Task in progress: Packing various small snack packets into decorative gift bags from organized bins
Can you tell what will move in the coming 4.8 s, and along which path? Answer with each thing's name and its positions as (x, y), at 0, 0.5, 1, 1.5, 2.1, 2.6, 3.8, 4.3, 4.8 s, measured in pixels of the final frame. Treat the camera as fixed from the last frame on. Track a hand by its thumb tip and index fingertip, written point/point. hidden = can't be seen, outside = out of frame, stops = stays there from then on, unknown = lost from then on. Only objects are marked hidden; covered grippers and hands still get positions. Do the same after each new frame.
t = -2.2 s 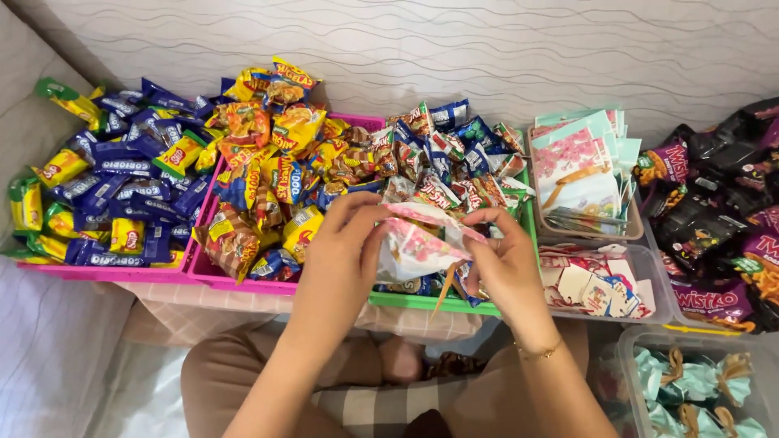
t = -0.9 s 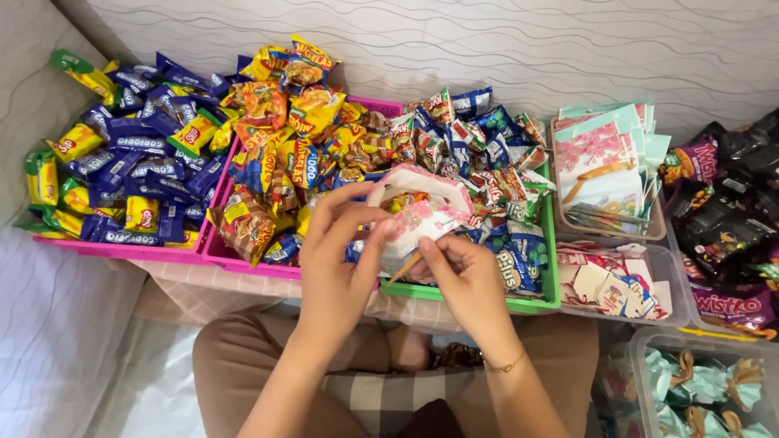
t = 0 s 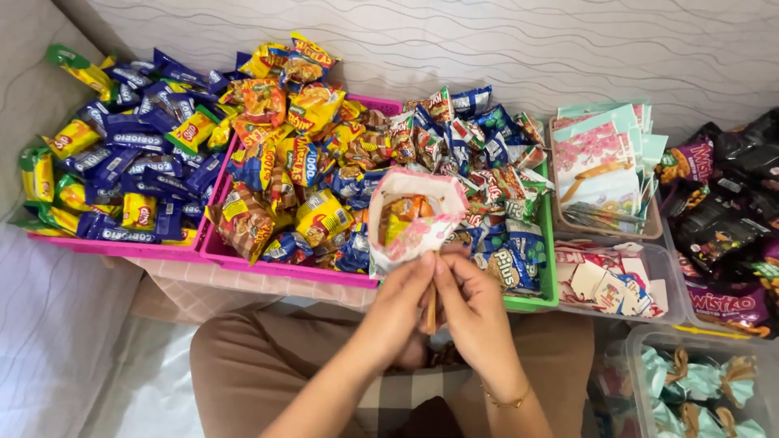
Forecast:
pink and white floral drawstring gift bag: (414, 221) (416, 226) (418, 238) (419, 246) (422, 244) (421, 227) (410, 228) stops
small white paper gift tag: hidden hidden hidden hidden hidden hidden hidden (663, 284) (499, 248)
left hand: (426, 260)/(447, 282) (427, 235)/(441, 253) (429, 281)/(442, 287) (443, 280)/(451, 307) (432, 281)/(433, 297) (425, 250)/(441, 248) (415, 239)/(435, 240) (414, 247)/(435, 242) (419, 242)/(446, 235)
right hand: (435, 271)/(420, 274) (412, 339)/(412, 352) (422, 272)/(431, 238) (446, 287)/(434, 249) (457, 278)/(432, 242) (417, 279)/(424, 275) (621, 256)/(631, 257) (677, 261)/(677, 259) (478, 266)/(471, 260)

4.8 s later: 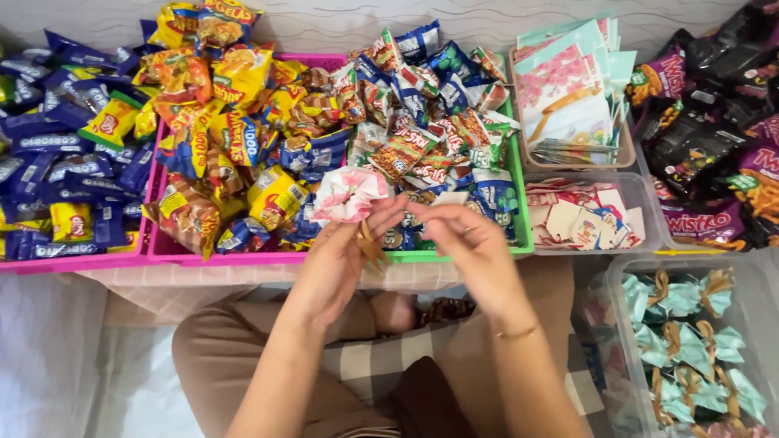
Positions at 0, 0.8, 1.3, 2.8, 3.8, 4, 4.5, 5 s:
pink and white floral drawstring gift bag: (351, 197) (352, 205) (358, 210) (371, 218) (347, 212) (339, 214) (343, 203) (335, 190)
small white paper gift tag: (448, 201) (430, 207) (433, 200) hidden hidden (368, 268) (372, 231) (359, 230)
left hand: (359, 208)/(391, 195) (367, 213)/(380, 227) (377, 220)/(386, 236) (389, 242)/(404, 238) (359, 230)/(375, 247) (348, 234)/(358, 274) (322, 229)/(314, 214) (317, 209)/(343, 217)
right hand: (427, 225)/(419, 219) (386, 244)/(367, 232) (389, 239)/(391, 225) (421, 240)/(422, 226) (449, 213)/(439, 230) (432, 200)/(420, 206) (402, 182)/(391, 183) (358, 187)/(343, 181)

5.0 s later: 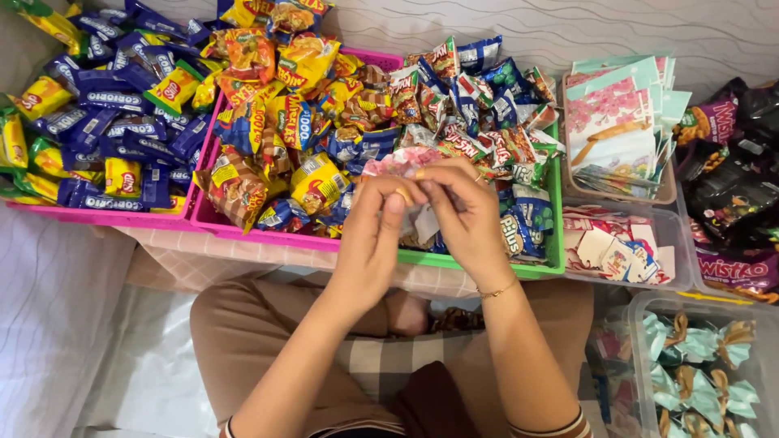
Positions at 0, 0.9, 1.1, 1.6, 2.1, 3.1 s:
pink and white floral drawstring gift bag: (408, 183) (410, 181) (413, 181) (414, 183) (413, 197) (419, 201)
left hand: (397, 197)/(415, 209) (417, 194)/(417, 187) (414, 189)/(390, 169) (414, 201)/(409, 204) (413, 198)/(399, 193) (409, 205)/(397, 202)
right hand: (425, 183)/(412, 175) (429, 201)/(411, 176) (416, 204)/(408, 182) (415, 185)/(422, 176) (422, 202)/(416, 201) (440, 190)/(444, 194)

